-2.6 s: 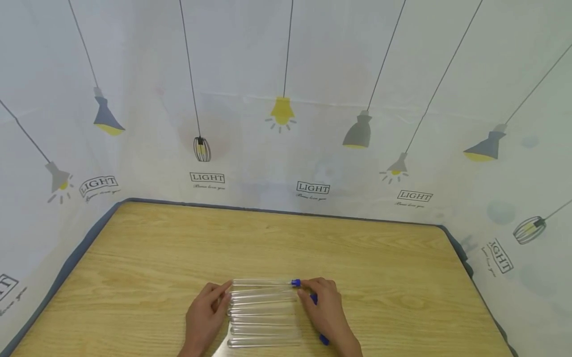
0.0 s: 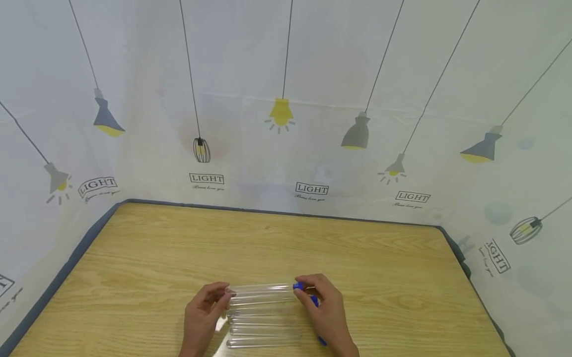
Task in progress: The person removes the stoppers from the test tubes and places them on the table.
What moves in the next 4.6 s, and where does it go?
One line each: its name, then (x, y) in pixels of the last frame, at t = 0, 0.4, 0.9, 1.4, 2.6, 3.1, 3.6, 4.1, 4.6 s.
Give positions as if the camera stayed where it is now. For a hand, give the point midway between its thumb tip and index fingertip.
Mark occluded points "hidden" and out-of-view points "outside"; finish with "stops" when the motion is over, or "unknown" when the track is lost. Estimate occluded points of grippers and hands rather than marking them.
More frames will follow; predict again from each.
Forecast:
clear test tube: (262, 289) (259, 292) (263, 293) (264, 293) (261, 301) stops
blue stopper: (299, 287) (296, 291) (298, 289) (300, 288) (297, 304) (297, 297) (297, 296) (294, 306) (296, 298)
right hand: (297, 279) (291, 285) (293, 284) (296, 281) (294, 299) (294, 293) (295, 291) (291, 301) (293, 294)

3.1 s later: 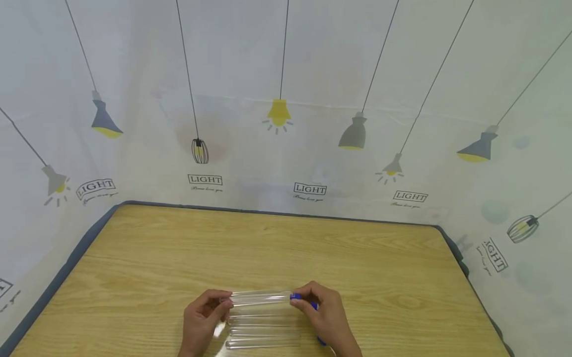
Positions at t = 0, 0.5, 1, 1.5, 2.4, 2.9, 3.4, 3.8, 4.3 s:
clear test tube: (259, 298) (260, 298) (256, 301) (259, 298) (263, 301) (265, 299) (241, 288) (224, 280) (225, 285)
blue stopper: (295, 297) (295, 296) (292, 306) (294, 298) (298, 302) (302, 301) (320, 291) (334, 284) (319, 283)

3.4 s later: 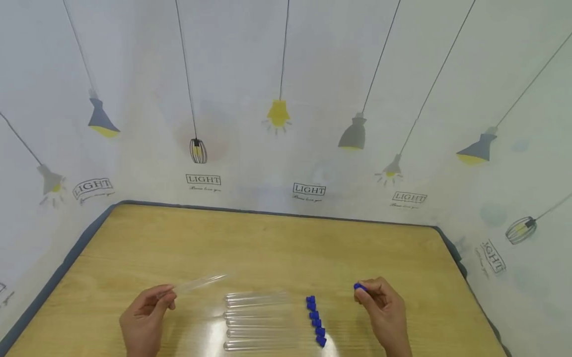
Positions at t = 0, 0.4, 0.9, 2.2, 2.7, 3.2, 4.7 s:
clear test tube: (240, 289) (223, 281) (223, 286) (253, 289) (258, 288) stops
blue stopper: (319, 292) (333, 285) (318, 284) (307, 287) stops

